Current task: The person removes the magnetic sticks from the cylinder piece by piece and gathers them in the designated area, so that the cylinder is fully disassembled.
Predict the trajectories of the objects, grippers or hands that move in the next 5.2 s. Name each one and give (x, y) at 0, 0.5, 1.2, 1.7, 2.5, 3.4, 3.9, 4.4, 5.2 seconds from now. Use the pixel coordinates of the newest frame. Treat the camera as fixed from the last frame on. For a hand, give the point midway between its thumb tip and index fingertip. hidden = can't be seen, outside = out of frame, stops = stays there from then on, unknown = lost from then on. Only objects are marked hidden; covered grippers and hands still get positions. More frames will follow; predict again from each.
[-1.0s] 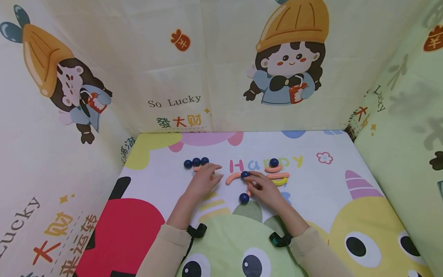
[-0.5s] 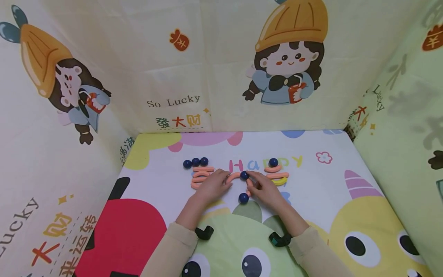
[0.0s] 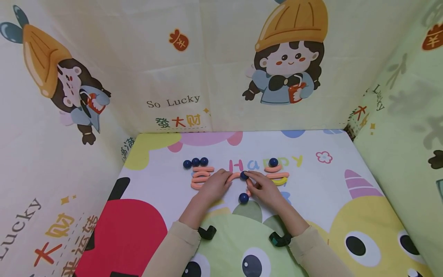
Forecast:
curved pink magnetic stick: (234, 176) (233, 179) (216, 178) (203, 188) (201, 191) stops
dark blue magnetic ball: (244, 199) (244, 199) (244, 199) (244, 199) (244, 199) (244, 199) (244, 198) (243, 198) (205, 172)
left hand: (233, 180) (231, 181) (215, 183) (203, 190) (199, 193) (242, 199) (246, 200) (246, 201) (206, 175)

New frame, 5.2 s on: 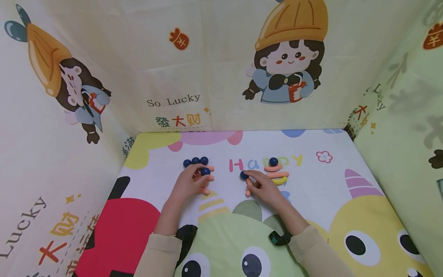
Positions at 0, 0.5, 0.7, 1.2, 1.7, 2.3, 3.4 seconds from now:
dark blue magnetic ball: (205, 172) (185, 169) (186, 171) (188, 170) stops
left hand: (206, 174) (185, 170) (185, 171) (185, 170) (214, 176) (247, 197) (243, 198)

